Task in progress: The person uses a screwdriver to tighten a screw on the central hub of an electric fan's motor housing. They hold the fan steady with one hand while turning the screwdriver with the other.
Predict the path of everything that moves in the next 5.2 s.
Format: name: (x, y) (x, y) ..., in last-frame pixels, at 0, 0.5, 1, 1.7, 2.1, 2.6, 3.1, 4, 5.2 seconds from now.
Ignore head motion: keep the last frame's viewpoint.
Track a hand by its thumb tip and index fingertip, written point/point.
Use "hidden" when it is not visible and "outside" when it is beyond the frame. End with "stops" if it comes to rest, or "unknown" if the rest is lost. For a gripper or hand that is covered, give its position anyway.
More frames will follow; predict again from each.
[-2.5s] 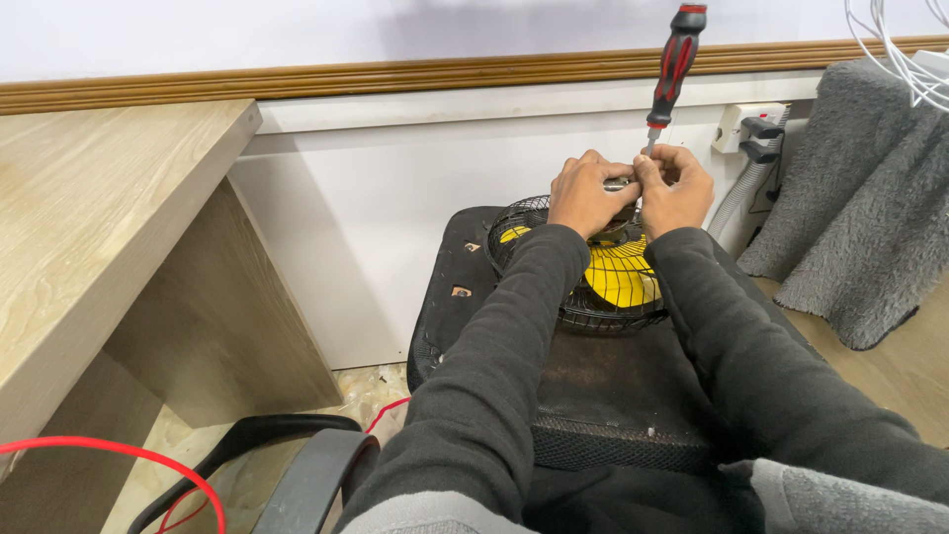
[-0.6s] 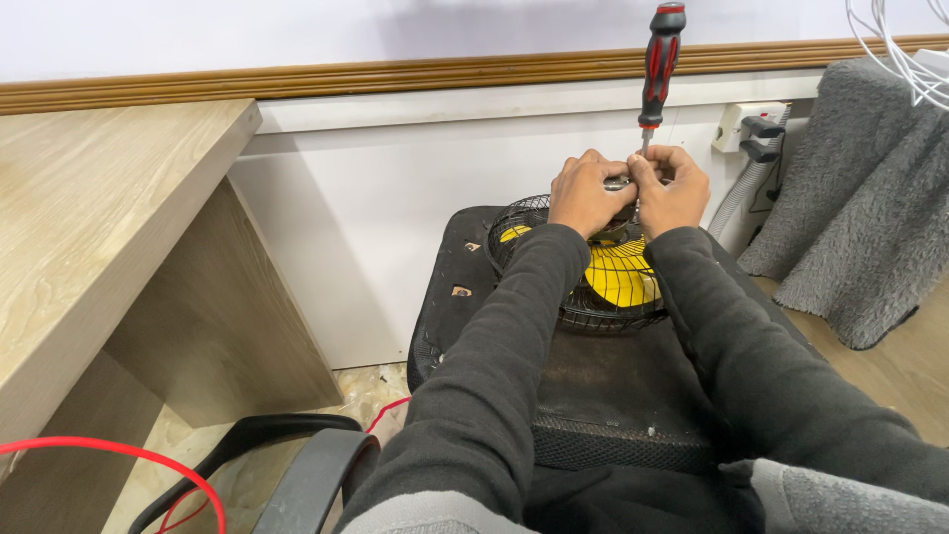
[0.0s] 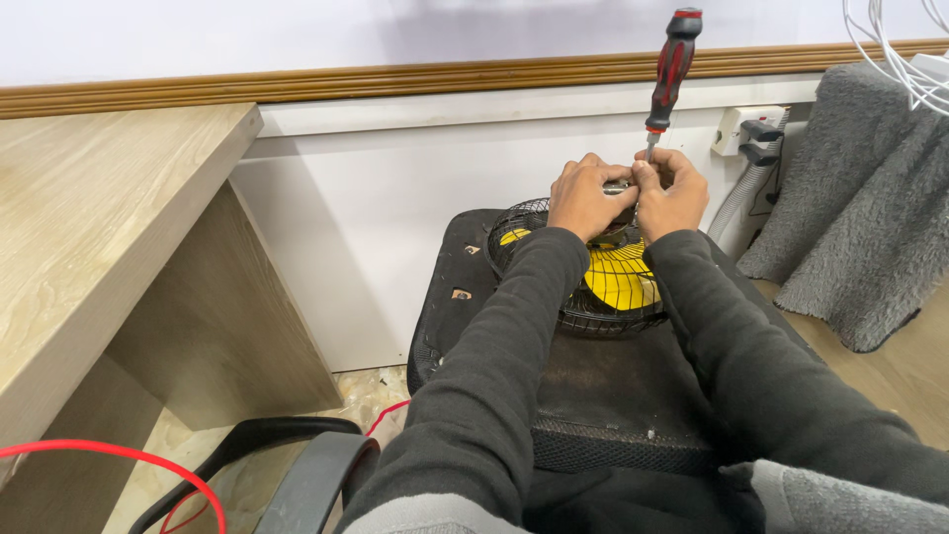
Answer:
red and black screwdriver: (663, 107) (660, 106) (663, 105) (733, 162) (697, 201) (707, 198) (691, 221) (721, 156) (674, 126)
black caged fan with yellow blades: (601, 260) (601, 258) (600, 257) (592, 257) (593, 256) (591, 258) (584, 261) stops
left hand: (639, 190)/(634, 175) (637, 192)/(632, 176) (638, 190)/(633, 175) (634, 182)/(634, 180) (629, 180)/(631, 179) (624, 173)/(627, 175) (617, 169)/(620, 176) (615, 168)/(616, 171) (635, 188)/(628, 179)
right hand: (641, 165)/(641, 159) (641, 166)/(646, 159) (641, 165)/(650, 154) (703, 182)/(699, 185) (694, 219)/(690, 227) (706, 221)/(703, 231) (690, 237)/(684, 246) (687, 170)/(675, 177) (649, 164)/(654, 158)

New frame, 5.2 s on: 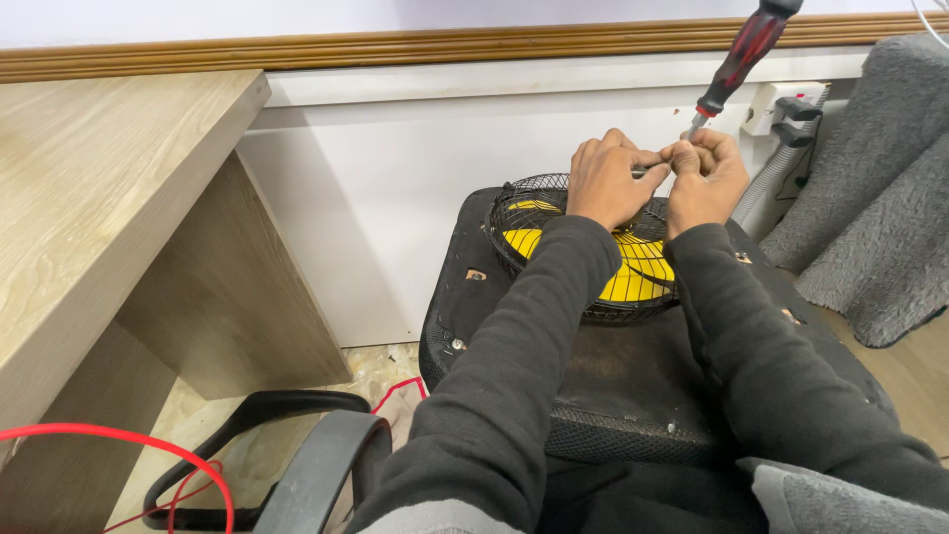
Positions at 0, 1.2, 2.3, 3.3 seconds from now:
red and black screwdriver: (712, 102) (688, 98) (693, 99) (708, 104)
right hand: (682, 143)/(688, 138) (664, 146)/(663, 148) (666, 144)/(666, 144) (671, 147)/(676, 145)

